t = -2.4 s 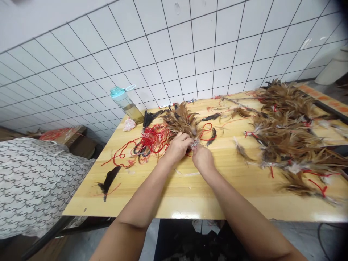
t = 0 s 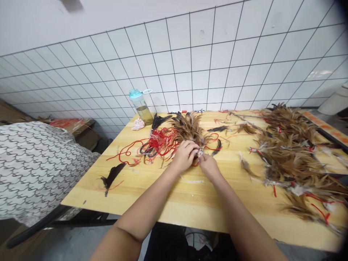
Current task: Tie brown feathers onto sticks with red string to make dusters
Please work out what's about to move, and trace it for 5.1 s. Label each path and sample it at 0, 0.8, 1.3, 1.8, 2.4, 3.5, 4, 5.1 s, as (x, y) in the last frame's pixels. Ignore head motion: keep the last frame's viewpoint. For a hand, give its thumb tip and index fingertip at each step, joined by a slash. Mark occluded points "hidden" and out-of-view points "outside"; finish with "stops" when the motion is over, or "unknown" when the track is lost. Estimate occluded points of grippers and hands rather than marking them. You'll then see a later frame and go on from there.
brown feather duster with black tip on a stick: (189, 131) (192, 130) (194, 129) (206, 128) (205, 128) (206, 115) (211, 115) (228, 107)
length of red string: hidden hidden hidden (202, 156) (204, 158) (204, 155) (200, 150) (189, 144)
left hand: (197, 150)/(200, 149) (196, 147)/(199, 145) (195, 146)/(201, 140) (195, 154)/(198, 153) (203, 162)/(205, 162) (198, 157)/(201, 148) (195, 155)/(195, 157) (165, 137)/(163, 135)
right hand: (200, 155)/(196, 157) (200, 155)/(198, 158) (201, 153)/(199, 160) (209, 149)/(212, 155) (207, 151)/(213, 155) (207, 141)/(211, 146) (208, 140)/(210, 144) (225, 134)/(229, 136)

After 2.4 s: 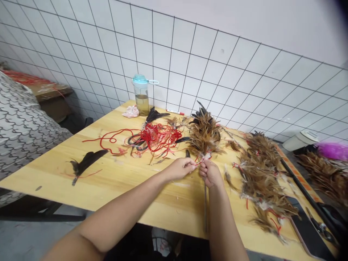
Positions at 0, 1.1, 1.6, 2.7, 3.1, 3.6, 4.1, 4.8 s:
brown feather duster with black tip on a stick: (204, 136) (211, 124) (214, 126) (229, 123) (223, 132) (204, 146) (206, 149) (209, 153)
length of red string: (197, 163) (199, 161) (196, 155) (188, 147) (190, 153) (194, 142) (193, 170) (181, 146)
left hand: (196, 167)/(197, 168) (193, 161)/(196, 153) (190, 159)/(188, 161) (167, 134)/(164, 132) (165, 131)/(164, 126) (204, 105)/(203, 100) (213, 116)/(217, 108) (169, 112)/(176, 108)
right hand: (201, 158)/(205, 162) (206, 149)/(207, 154) (206, 148)/(206, 152) (220, 146)/(223, 149) (222, 154)/(226, 161) (213, 167)/(213, 173) (218, 175)/(220, 183) (223, 183)/(221, 185)

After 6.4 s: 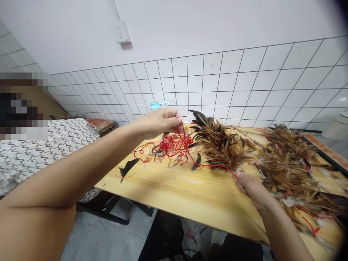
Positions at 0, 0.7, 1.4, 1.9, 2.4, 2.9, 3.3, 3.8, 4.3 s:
brown feather duster with black tip on a stick: (219, 144) (216, 154) (217, 162) (197, 171) (207, 155) (202, 151) (199, 151) (189, 158) (196, 144)
length of red string: (190, 156) (190, 143) (183, 145) (178, 138) (173, 131) (168, 125) (173, 124) (189, 134) (204, 144)
left hand: (185, 123)/(182, 126) (189, 113)/(187, 115) (188, 109)/(186, 110) unknown
right hand: (233, 171)/(237, 180) (233, 181)/(235, 190) (240, 191)/(243, 206) (225, 196)/(228, 208) (225, 183)/(230, 195) (216, 177)/(215, 183) (217, 173)/(217, 182) (214, 178)/(213, 184) (215, 173)/(213, 181)

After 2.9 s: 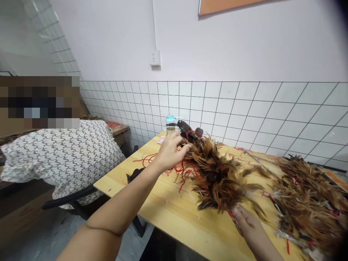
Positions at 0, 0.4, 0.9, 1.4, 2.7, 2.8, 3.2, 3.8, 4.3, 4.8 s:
brown feather duster with black tip on a stick: (215, 173) (210, 171) (199, 177) (210, 164) (235, 160) (236, 160) (237, 154) (241, 153) (222, 154) (215, 158)
length of red string: (188, 141) (194, 142) (207, 154) (221, 167) (215, 169) (215, 168) (217, 169) (229, 170) (215, 157) (209, 157)
left hand: (190, 144)/(187, 148) (195, 140)/(190, 147) (207, 150)/(211, 152) (218, 186)/(224, 180) (205, 150)/(216, 144) (206, 149)/(215, 146) (196, 148)/(200, 148) (194, 157)/(197, 157) (205, 168)/(204, 160) (200, 162)/(201, 165)
right hand: (230, 205)/(226, 211) (230, 201)/(228, 211) (226, 205)/(224, 212) (227, 200)/(224, 209) (241, 205)/(239, 217) (242, 205)/(240, 217) (244, 206)/(246, 221) (240, 201)/(242, 214) (224, 187)/(229, 195) (219, 182)/(224, 189)

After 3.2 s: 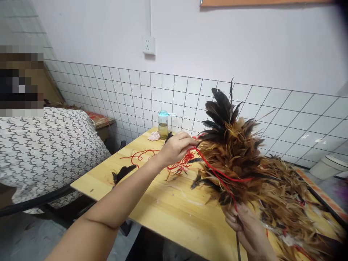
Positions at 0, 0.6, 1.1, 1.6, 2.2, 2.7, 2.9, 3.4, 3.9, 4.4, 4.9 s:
brown feather duster with black tip on a stick: (231, 154) (235, 153) (216, 153) (208, 156) (207, 159) (208, 162) (211, 161) (210, 162) (205, 161) (209, 162) (209, 161)
length of red string: (213, 168) (223, 169) (209, 155) (203, 155) (196, 160) (188, 163) (183, 166) (209, 188) (211, 184) (213, 181) (211, 181)
left hand: (193, 146)/(196, 146) (190, 156)/(192, 156) (199, 166)/(198, 159) (194, 161)/(194, 163) (185, 154)/(184, 156) (170, 147)/(170, 147) (157, 143)/(156, 144) (205, 176)/(205, 174) (215, 182)/(211, 181) (213, 181)/(212, 180) (207, 180)/(209, 180)
right hand: (237, 203)/(236, 216) (234, 198)/(234, 210) (217, 185)/(221, 192) (211, 179)/(215, 186) (209, 179)/(211, 188) (210, 178)/(212, 189) (212, 178)/(213, 188) (208, 185)/(205, 186) (206, 189)/(206, 186) (208, 186)/(204, 186) (209, 185)/(207, 188)

